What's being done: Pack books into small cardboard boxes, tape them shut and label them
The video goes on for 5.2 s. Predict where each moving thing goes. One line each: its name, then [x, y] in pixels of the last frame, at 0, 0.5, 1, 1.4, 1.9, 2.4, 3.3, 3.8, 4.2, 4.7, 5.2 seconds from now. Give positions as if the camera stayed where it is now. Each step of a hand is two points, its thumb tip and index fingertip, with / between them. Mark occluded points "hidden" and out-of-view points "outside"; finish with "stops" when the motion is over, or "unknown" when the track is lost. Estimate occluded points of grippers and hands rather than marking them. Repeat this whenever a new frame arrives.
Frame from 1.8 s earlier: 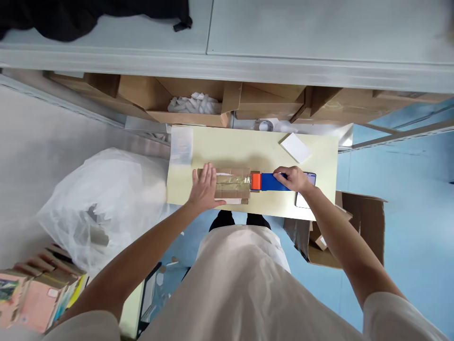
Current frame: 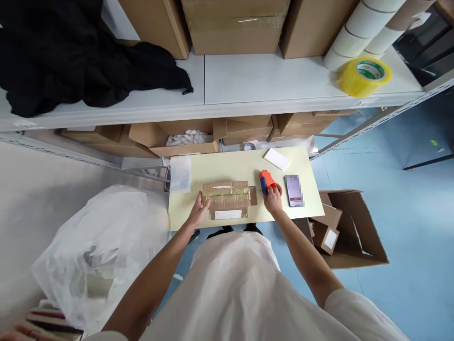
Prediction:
small cardboard box with white labels: [226, 199] [226, 199] [227, 195] [228, 193] [228, 194] [230, 192] [229, 189] [230, 186] [229, 186] [226, 186] [225, 185]
book in white plastic wrap: [180, 173] [180, 173] [180, 173] [180, 173] [180, 173] [180, 173] [180, 173] [181, 172] [180, 170] [179, 168] [224, 187]
left hand: [208, 200]/[199, 190] [214, 207]/[205, 190] [211, 186]/[212, 182] [205, 214]/[202, 199] [211, 198]/[200, 183] [212, 191]/[203, 186] [217, 211]/[203, 187] [186, 186]/[172, 182] unknown
right hand: [267, 197]/[267, 189] [243, 205]/[248, 188] [243, 182]/[245, 179] [255, 212]/[252, 196] [252, 190]/[251, 184] [254, 184]/[258, 175] [247, 202]/[245, 173] [245, 200]/[245, 175] [244, 200]/[243, 175] [242, 200]/[246, 173] [244, 200]/[251, 171]

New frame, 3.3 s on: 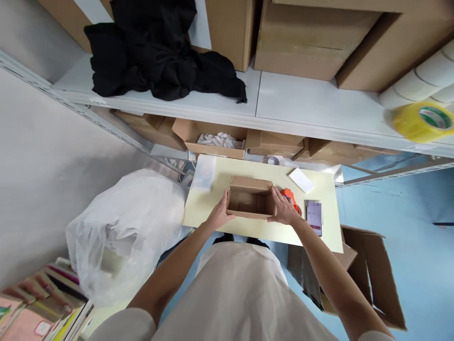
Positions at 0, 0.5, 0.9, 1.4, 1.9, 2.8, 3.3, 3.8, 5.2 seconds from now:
blue and orange tape dispenser: [290, 200] [290, 200] [290, 200] [290, 200] [290, 200] [290, 200] [290, 200] [290, 200] [285, 192]
book in white plastic wrap: [204, 171] [205, 170] [206, 169] [208, 167] [246, 196] [243, 194] [243, 194] [243, 194] hidden
left hand: [236, 217]/[227, 191] [208, 184]/[195, 178] unknown
right hand: [267, 217]/[272, 188] [264, 214]/[270, 189] [264, 214]/[269, 189] [262, 214]/[272, 187] [263, 214]/[278, 186] [282, 210]/[288, 197] [270, 216]/[266, 209] [262, 204]/[272, 176] [295, 195]/[291, 190]

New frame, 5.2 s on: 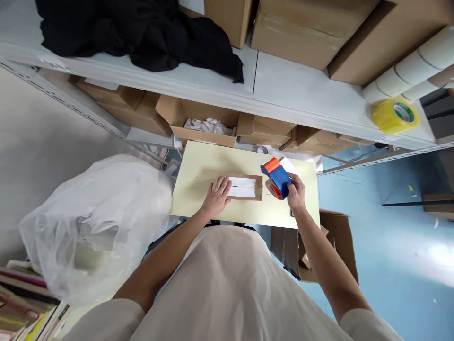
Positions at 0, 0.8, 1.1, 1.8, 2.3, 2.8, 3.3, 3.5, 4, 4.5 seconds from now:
blue and orange tape dispenser: [277, 178] [252, 182] [250, 184] [247, 186] [247, 187] [255, 187] [274, 193] [273, 194] [283, 194] [278, 195]
left hand: [229, 199]/[231, 182] [234, 179]/[235, 176] [234, 183]/[234, 183] [213, 184]/[213, 186] [211, 183]/[207, 175] [231, 202]/[228, 175] [236, 206]/[232, 176] [262, 209]/[260, 181] [262, 204]/[263, 182] [260, 209]/[263, 195]
right hand: [286, 181]/[282, 177] [260, 176]/[258, 178] [257, 178]/[256, 177] [253, 180]/[252, 181] [252, 181]/[251, 182] [258, 182]/[258, 183] [279, 188]/[275, 190] [277, 188]/[274, 190] [285, 192]/[288, 194] [276, 194]/[279, 198]

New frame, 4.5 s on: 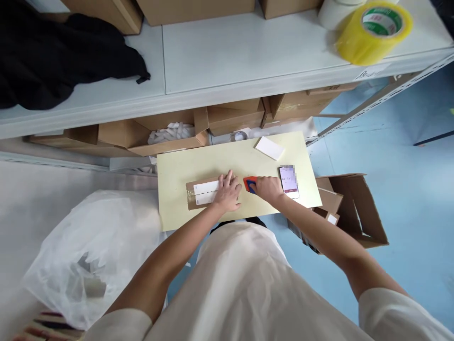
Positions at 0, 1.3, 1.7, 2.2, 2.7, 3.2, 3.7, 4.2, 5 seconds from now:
blue and orange tape dispenser: [255, 185] [259, 180] [259, 180] [260, 180] [260, 190] [260, 191] [264, 189] [263, 211] [248, 223]
left hand: [241, 204]/[241, 189] [193, 188]/[193, 185] [193, 188]/[188, 180] [229, 191]/[233, 171] [249, 175]/[248, 167] [258, 173]/[256, 177] [260, 171]/[253, 174] [244, 173]/[238, 172] [231, 180]/[234, 173]
right hand: [252, 184]/[259, 186] [234, 177]/[236, 175] [232, 182]/[236, 174] [254, 190]/[260, 187] [264, 198]/[265, 204] [267, 200]/[263, 204] [268, 198]/[265, 202] [266, 208]/[258, 215] [252, 222]/[246, 230]

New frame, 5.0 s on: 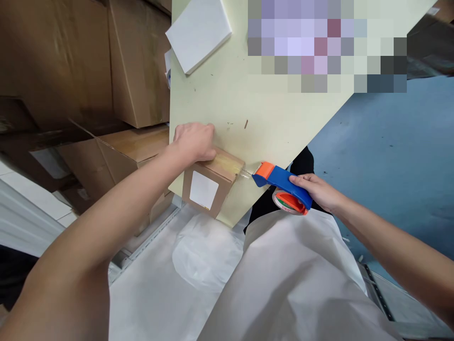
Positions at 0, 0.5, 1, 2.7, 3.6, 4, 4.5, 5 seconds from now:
small cardboard box with white labels: [211, 180] [210, 186] [199, 177] [180, 178] [187, 183] [185, 187] [183, 193] [190, 193]
blue and orange tape dispenser: [283, 187] [277, 192] [238, 147] hidden [206, 139] [265, 190] [210, 149] [226, 150]
left hand: [215, 153]/[213, 136] [221, 171]/[222, 143] [192, 163]/[186, 149] [192, 162]/[169, 152] [192, 172]/[162, 158] [190, 173]/[161, 159] [195, 195]/[170, 191] [205, 194]/[176, 177]
right hand: [288, 178]/[290, 192] [282, 181]/[277, 190] [238, 129]/[237, 139] unknown

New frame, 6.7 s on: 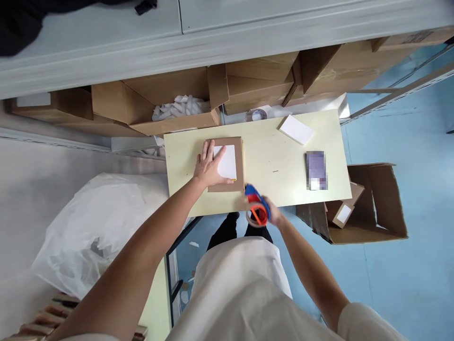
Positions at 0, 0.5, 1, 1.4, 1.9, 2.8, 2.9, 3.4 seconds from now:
small cardboard box with white labels: [225, 164] [226, 162] [227, 169] [225, 170] [226, 174] stops
blue and orange tape dispenser: [257, 207] [268, 195] [273, 182] [276, 172] [264, 165] outside outside outside
left hand: [233, 182]/[224, 146] [233, 175]/[218, 146] [229, 189]/[209, 160] [230, 186]/[207, 162] [232, 190]/[209, 172] [228, 188]/[217, 170] stops
right hand: [260, 198]/[254, 205] [284, 191]/[271, 197] unknown

